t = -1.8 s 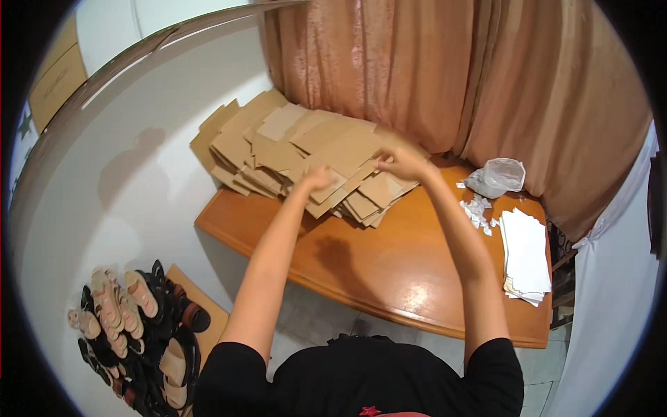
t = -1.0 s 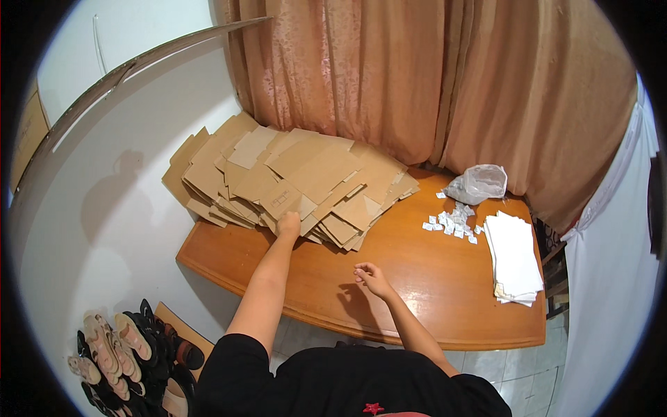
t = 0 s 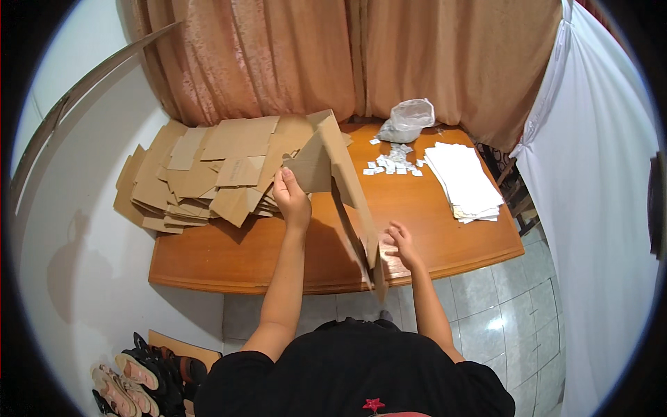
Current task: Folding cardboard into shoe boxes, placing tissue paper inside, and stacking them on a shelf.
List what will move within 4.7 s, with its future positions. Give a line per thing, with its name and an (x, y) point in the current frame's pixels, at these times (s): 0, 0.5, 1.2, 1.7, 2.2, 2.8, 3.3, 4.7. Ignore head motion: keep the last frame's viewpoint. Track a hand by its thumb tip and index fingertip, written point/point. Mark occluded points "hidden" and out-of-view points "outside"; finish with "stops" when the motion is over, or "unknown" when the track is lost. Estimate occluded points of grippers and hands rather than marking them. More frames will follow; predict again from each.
brown cardboard shoe box: (339, 188) (398, 175) (392, 168) (393, 210) (393, 218) stops
left hand: (286, 165)/(300, 175) (364, 140)/(366, 145) (336, 151)/(343, 149) (319, 221)/(322, 221) (348, 229)/(334, 217) (374, 252)/(341, 219) (355, 242)/(348, 219) (394, 263)/(379, 226)
right hand: (392, 226)/(392, 221) (410, 241)/(411, 218) (439, 209)/(435, 213) (446, 206)/(448, 195) (442, 216)/(442, 210) (434, 217)/(434, 195) (435, 229)/(430, 215) (416, 226)/(427, 199)

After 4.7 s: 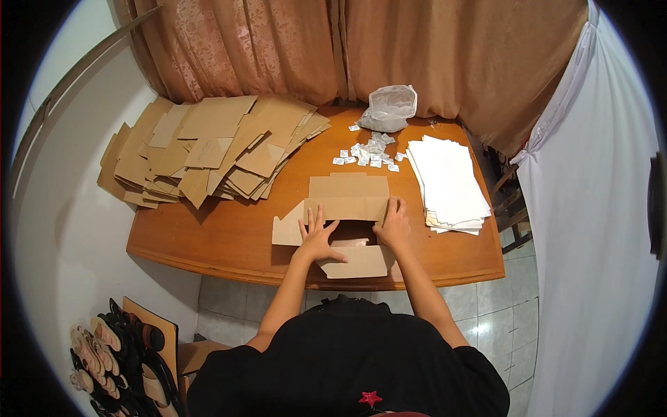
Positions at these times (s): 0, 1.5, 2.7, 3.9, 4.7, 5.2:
brown cardboard shoe box: (349, 221) (348, 218) (350, 215) (327, 199) (346, 202) (346, 210)
left hand: (344, 265)/(337, 222) (340, 251)/(334, 233) (321, 222)/(301, 209) (371, 242)/(381, 229) (306, 226)/(305, 221) (313, 226)/(310, 218)
right hand: (378, 228)/(395, 199) (370, 221)/(384, 198) (374, 222)/(388, 201) (389, 203)/(393, 197) (392, 181)/(402, 175) (381, 196)/(389, 191)

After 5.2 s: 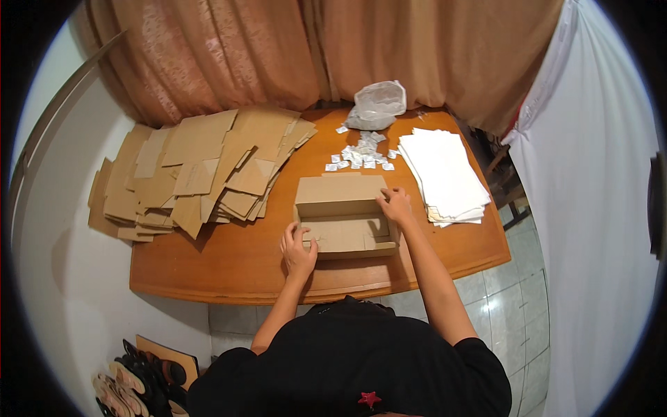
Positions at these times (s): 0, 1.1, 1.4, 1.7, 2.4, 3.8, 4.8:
brown cardboard shoe box: (345, 217) (333, 197) stops
white tissue paper sheet: (444, 174) (444, 174) (444, 173) (442, 178) (364, 202) (346, 205) (345, 211)
left hand: (315, 240)/(311, 232) (430, 215)/(427, 208) (431, 206)/(428, 206) (427, 192)/(423, 201) (336, 190)/(340, 190) (370, 248)/(363, 241) (358, 195)/(356, 183)
right hand: (379, 198)/(385, 191) (438, 219)/(441, 215) (440, 213)/(444, 213) (432, 215)/(437, 217) (385, 228)/(385, 220) (354, 203)/(359, 184) (366, 196)/(380, 179)

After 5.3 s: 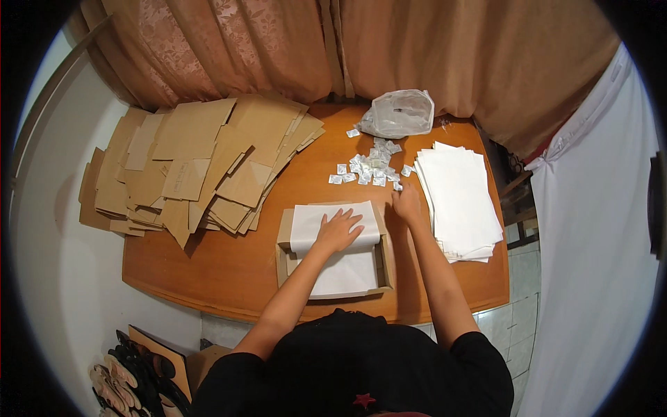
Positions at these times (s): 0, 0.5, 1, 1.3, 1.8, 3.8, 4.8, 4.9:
white tissue paper sheet: (338, 250) (337, 241) (336, 241) (336, 241) (336, 237) (326, 279) (310, 312) (306, 317)
small silica gel packet: (397, 187) (398, 198) (347, 247) (337, 259) (337, 259) hidden hidden hidden
left hand: (362, 229)/(360, 217) (347, 221)/(345, 208) (299, 222)/(288, 210) (297, 214)/(287, 201) (309, 209)/(295, 194) (294, 251)/(282, 233) (292, 268)/(276, 228) (289, 269)/(277, 232)
right hand: (393, 193)/(402, 182) (402, 201)/(404, 193) (350, 250)/(349, 240) (363, 224)/(370, 214) (370, 202)/(381, 200) (383, 248)/(391, 230) (379, 270)/(393, 237) (376, 274)/(389, 242)

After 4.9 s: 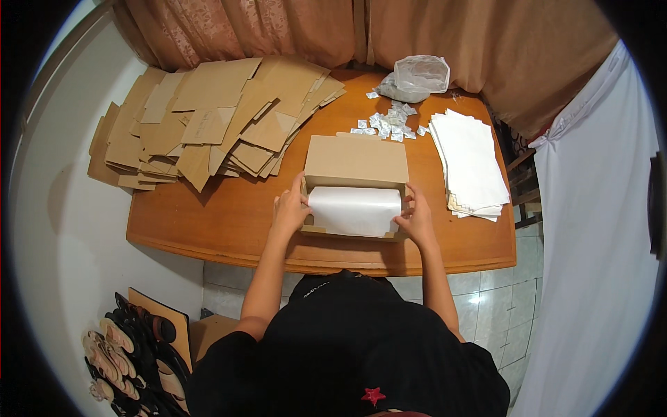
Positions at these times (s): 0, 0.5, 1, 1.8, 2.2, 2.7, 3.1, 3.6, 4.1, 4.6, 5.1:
brown cardboard shoe box: (356, 188) (357, 187) (364, 184) (363, 181) (366, 187) (362, 196) (335, 210) (130, 257) hidden hidden hidden
left hand: (310, 211)/(301, 172) (306, 209)/(302, 198) (316, 178)/(309, 171) (339, 201)/(323, 184) (335, 204)/(329, 190) (347, 217)/(323, 204) (345, 253)/(323, 233) (172, 325)/(144, 301) unknown
right hand: (396, 217)/(409, 186) (400, 180)/(417, 172) (438, 161)/(423, 157) (389, 212)/(401, 200) (384, 229)/(393, 216) (395, 214)/(404, 196) (372, 252)/(377, 215) (202, 294)/(183, 252) unknown

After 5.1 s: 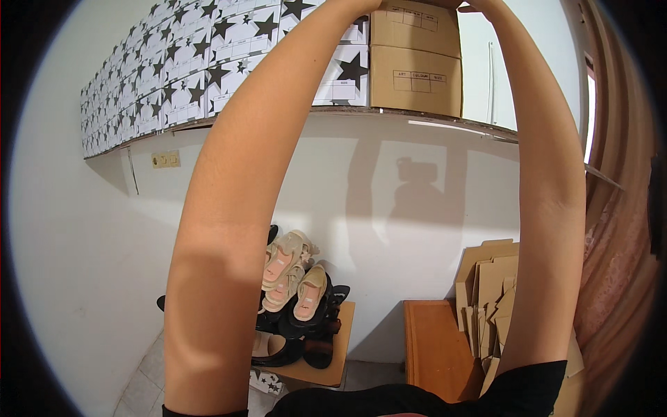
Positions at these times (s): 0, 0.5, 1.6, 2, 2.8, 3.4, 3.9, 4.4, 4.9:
flattened brown cardboard box: (558, 364) (558, 364) (558, 364) (558, 364) (558, 364) (558, 364) (556, 358) (565, 354) (573, 404)
left hand: outside (406, 16)/outside unknown
right hand: outside outside (430, 24)/(457, 6) (459, 54)/(482, 23) (554, 405)/(570, 384) outside/(534, 415) outside/(537, 414) outside unknown

